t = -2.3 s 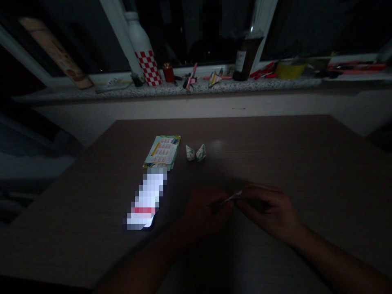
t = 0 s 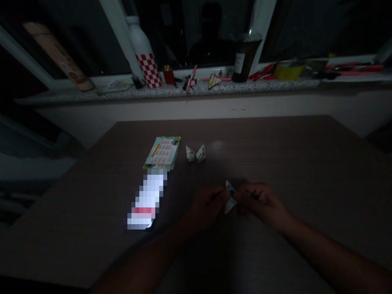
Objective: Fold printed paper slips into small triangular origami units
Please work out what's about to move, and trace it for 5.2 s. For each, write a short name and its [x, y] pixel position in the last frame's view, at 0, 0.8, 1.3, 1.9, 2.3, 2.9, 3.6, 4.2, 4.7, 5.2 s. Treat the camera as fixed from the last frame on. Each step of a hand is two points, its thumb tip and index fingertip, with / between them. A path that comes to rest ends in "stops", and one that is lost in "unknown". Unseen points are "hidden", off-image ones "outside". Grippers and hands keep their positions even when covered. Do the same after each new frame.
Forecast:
folded printed paper slip: [230, 197] [229, 192] [230, 200] [233, 206] [233, 207] [241, 201] [231, 199] [229, 202] [229, 197] [231, 192]
left hand: [230, 191]/[226, 208] [230, 194]/[229, 196] [229, 196]/[227, 201] [226, 195]/[225, 199] [224, 192]/[223, 200] [233, 203]/[235, 193] [228, 204]/[230, 202] [222, 204]/[222, 204] [229, 204]/[231, 200] [227, 195]/[230, 196]
right hand: [234, 196]/[237, 207] [233, 193]/[231, 198] [232, 198]/[234, 208] [234, 201]/[238, 211] [233, 200]/[237, 210] [238, 193]/[238, 201] [237, 204]/[232, 202] [240, 206]/[234, 205] [242, 201]/[238, 200] [241, 195]/[236, 196]

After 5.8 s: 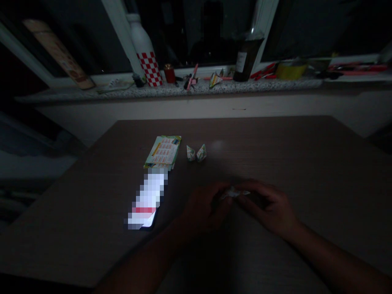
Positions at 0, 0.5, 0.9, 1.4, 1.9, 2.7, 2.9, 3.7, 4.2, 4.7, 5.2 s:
folded printed paper slip: [235, 193] [238, 193] [240, 193] [242, 205] [242, 208] [233, 198] [232, 197] [235, 196] [239, 203] stops
left hand: [231, 200]/[233, 190] [230, 199]/[233, 190] [233, 203]/[235, 192] [237, 205]/[236, 198] [244, 221]/[242, 205] [237, 200]/[230, 204] [236, 198]/[230, 203] [235, 210]/[235, 193] [239, 216]/[237, 219] [236, 210]/[236, 203] [232, 200]/[233, 198]
right hand: [239, 198]/[235, 191] [238, 200]/[233, 190] [240, 196]/[234, 188] [243, 203]/[239, 197] [241, 205]/[245, 204] [241, 208]/[231, 197] [239, 205]/[229, 196] [244, 207]/[239, 205] [243, 211]/[246, 218] [240, 216]/[243, 219] [238, 206]/[238, 202]

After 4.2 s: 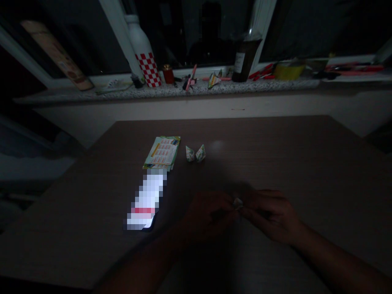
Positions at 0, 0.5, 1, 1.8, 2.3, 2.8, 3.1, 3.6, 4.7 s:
folded printed paper slip: [238, 203] [237, 204] [236, 201] [239, 210] [240, 215] [238, 215] [238, 214] [237, 215] [236, 205]
left hand: [237, 217]/[236, 220] [235, 210]/[234, 204] [231, 200]/[232, 199] [234, 206]/[237, 209] [235, 205]/[236, 213] [234, 206]/[232, 214] [234, 204]/[228, 219] [232, 203]/[226, 217] [235, 205]/[230, 210]
right hand: [242, 211]/[245, 219] [239, 217]/[242, 219] [237, 207]/[237, 203] [238, 208]/[240, 210] [238, 202]/[249, 221] [238, 205]/[253, 223] [239, 204]/[249, 221] [237, 204]/[245, 223] [240, 206]/[243, 220]

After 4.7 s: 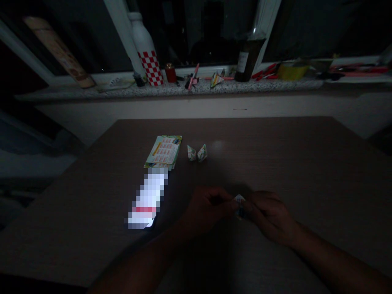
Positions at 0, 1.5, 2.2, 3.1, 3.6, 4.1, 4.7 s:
folded printed paper slip: [239, 205] [240, 226] [236, 225] [235, 226] [236, 224] [238, 224] [239, 216]
left hand: [239, 205]/[234, 210] [242, 220]/[232, 233] [240, 220]/[226, 233] [235, 215]/[231, 226] [234, 212]/[230, 223] [235, 213]/[233, 224] [236, 209]/[234, 220]
right hand: [243, 206]/[247, 220] [240, 226]/[249, 236] [235, 227]/[247, 233] [240, 222]/[249, 229] [241, 222]/[248, 230] [240, 218]/[248, 228] [240, 217]/[249, 226]

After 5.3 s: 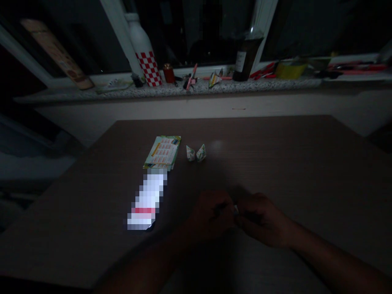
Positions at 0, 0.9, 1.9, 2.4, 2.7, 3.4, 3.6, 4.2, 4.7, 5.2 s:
folded printed paper slip: [236, 212] [234, 222] [236, 220] [234, 221] [235, 225] [236, 226] [238, 221] [240, 216] [240, 216] [236, 205]
left hand: [234, 207]/[231, 219] [238, 206]/[235, 220] [239, 204]/[232, 219] [239, 206]/[237, 221] [240, 207]/[232, 223] [239, 209]/[233, 225] [238, 206]/[231, 221] [239, 204]/[234, 218] [240, 206]/[232, 222] [235, 199]/[232, 210]
right hand: [236, 220]/[247, 229] [237, 216]/[243, 228] [236, 217]/[245, 231] [236, 215]/[244, 235] [237, 220]/[252, 241] [235, 227]/[251, 243] [234, 230]/[250, 243] [233, 227]/[250, 242] [234, 227]/[250, 236] [238, 209]/[245, 221]

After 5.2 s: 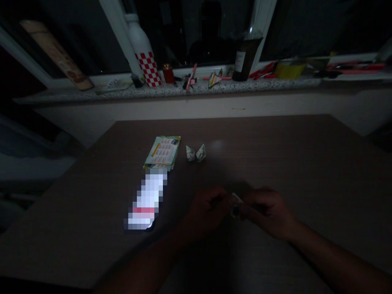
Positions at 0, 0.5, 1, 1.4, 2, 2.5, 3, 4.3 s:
folded printed paper slip: [236, 204] [234, 200] [233, 205] [235, 209] [240, 202] [251, 193] [255, 202] [236, 199]
left hand: [235, 198]/[232, 209] [235, 204]/[234, 203] [233, 202]/[233, 205] [232, 207]/[232, 207] [225, 198]/[224, 200] [236, 209]/[236, 209] [257, 236]/[254, 229] [234, 200]/[236, 210]
right hand: [238, 208]/[246, 220] [241, 204]/[238, 204] [239, 207]/[235, 206] [242, 209]/[236, 211] [249, 193]/[245, 194] [262, 178]/[258, 179] [261, 180]/[258, 182] [244, 196]/[246, 205]

